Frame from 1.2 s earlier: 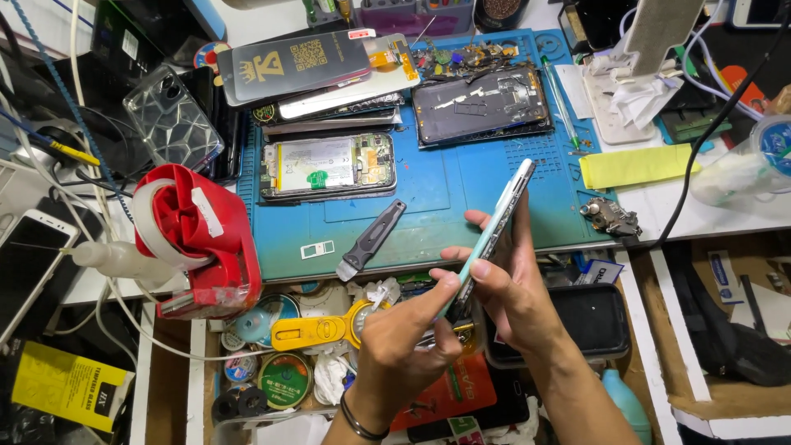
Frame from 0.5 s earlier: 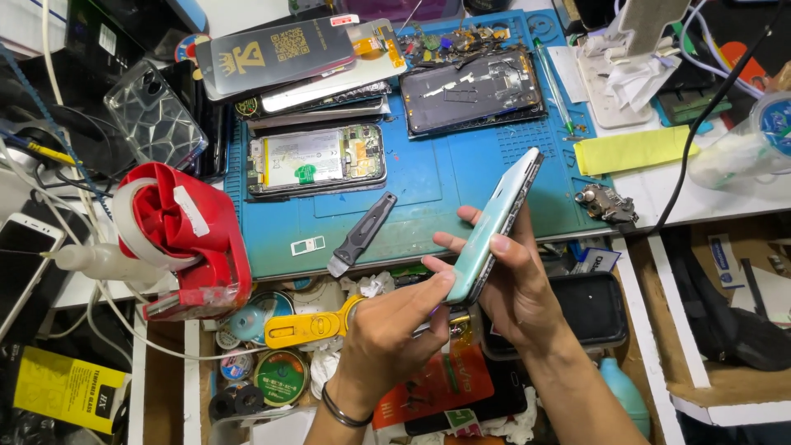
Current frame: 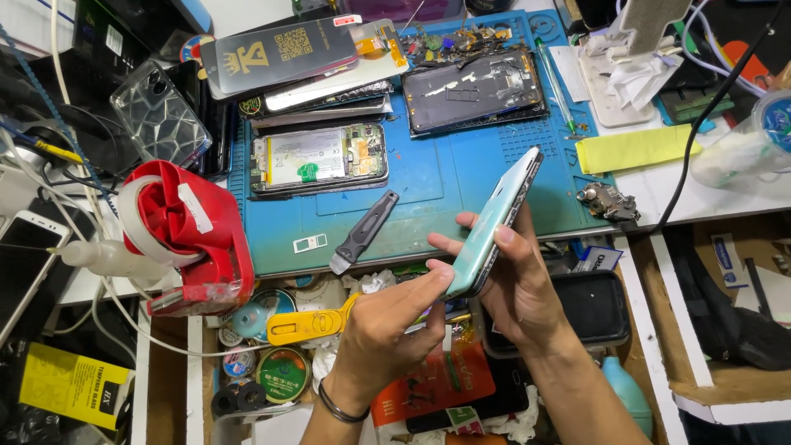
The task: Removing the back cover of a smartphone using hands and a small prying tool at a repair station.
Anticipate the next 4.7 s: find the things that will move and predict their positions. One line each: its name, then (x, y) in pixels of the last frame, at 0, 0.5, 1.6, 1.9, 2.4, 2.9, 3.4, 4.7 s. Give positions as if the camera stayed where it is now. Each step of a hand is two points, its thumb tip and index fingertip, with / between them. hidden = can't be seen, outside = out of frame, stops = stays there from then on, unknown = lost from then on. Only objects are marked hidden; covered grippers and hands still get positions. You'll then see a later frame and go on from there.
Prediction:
mint-green smartphone: (496, 224) (497, 223) (422, 293) (426, 296) (426, 305) (405, 234) (502, 229) (494, 228)
left hand: (434, 297)/(449, 271) (435, 292)/(449, 274) (370, 310)/(375, 250) (366, 305)/(383, 254) (364, 290)/(377, 265) (325, 268)/(321, 233) (456, 316)/(470, 302) (433, 306)/(443, 277)
right hand: (499, 233)/(499, 184) (494, 235)/(500, 182) (448, 337)/(412, 243) (443, 342)/(407, 252) (439, 345)/(399, 263) (452, 271)/(470, 202) (503, 236)/(533, 181) (472, 263)/(556, 165)

